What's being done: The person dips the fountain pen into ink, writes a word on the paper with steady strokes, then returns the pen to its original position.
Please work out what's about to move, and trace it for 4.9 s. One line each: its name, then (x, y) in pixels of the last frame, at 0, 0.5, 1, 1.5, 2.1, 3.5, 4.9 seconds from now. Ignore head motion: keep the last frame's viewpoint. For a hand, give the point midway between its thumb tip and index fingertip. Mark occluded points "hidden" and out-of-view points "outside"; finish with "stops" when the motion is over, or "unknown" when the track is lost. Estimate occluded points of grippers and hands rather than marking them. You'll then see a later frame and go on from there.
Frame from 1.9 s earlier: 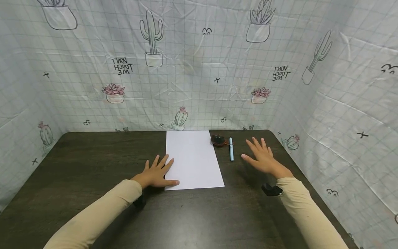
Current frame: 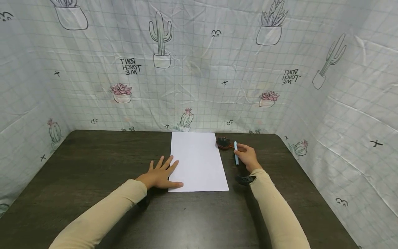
light blue fountain pen: (236, 153) (236, 154) (237, 154) (238, 152) (245, 144) (246, 141) (234, 143)
right hand: (242, 147) (242, 148) (243, 148) (244, 145) (245, 141) (242, 139) (233, 142)

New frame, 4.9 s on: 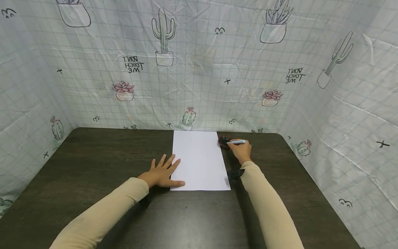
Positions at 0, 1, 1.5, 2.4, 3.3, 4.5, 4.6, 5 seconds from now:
light blue fountain pen: (236, 142) (236, 142) (235, 142) (235, 142) (238, 141) (206, 142) stops
right hand: (235, 142) (236, 142) (235, 142) (234, 142) (234, 140) (204, 145) stops

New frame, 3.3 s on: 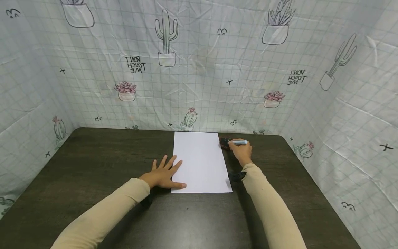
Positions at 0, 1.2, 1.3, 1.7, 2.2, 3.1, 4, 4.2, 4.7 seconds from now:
light blue fountain pen: (239, 142) (208, 143) (207, 144) (206, 144) (204, 144) (205, 144) (213, 144) (215, 144) (219, 145)
right hand: (235, 141) (205, 146) (205, 146) (204, 146) (203, 147) (205, 147) (212, 147) (213, 147) (217, 147)

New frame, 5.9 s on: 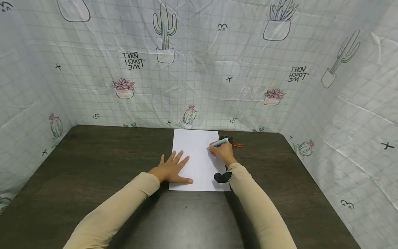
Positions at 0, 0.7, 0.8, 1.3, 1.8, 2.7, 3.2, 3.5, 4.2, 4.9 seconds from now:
light blue fountain pen: (218, 142) (213, 138) (212, 138) (209, 138) (209, 139) (209, 143) (210, 146) (210, 147) (209, 152) (207, 155)
right hand: (218, 146) (212, 140) (211, 140) (210, 139) (209, 140) (210, 144) (210, 147) (210, 149) (208, 154) (206, 157)

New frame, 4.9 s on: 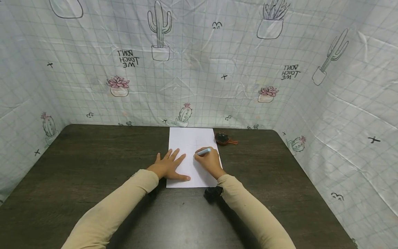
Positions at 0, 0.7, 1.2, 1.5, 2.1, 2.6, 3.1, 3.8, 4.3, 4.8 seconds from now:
light blue fountain pen: (203, 152) (208, 145) (209, 143) (209, 143) (209, 143) (210, 146) (215, 149) (218, 151) (218, 151) (216, 149)
right hand: (202, 154) (206, 146) (208, 145) (208, 145) (208, 146) (211, 149) (215, 152) (218, 154) (218, 155) (215, 150)

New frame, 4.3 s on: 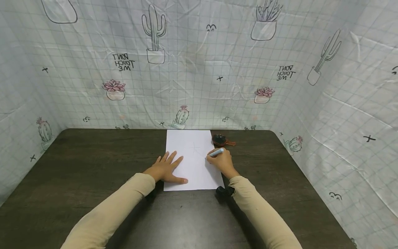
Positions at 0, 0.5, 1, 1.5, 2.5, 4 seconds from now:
light blue fountain pen: (215, 153) (213, 150) (215, 141) (227, 141) (238, 146) (232, 151)
right hand: (215, 157) (212, 152) (212, 140) (227, 136) (245, 140) (239, 146)

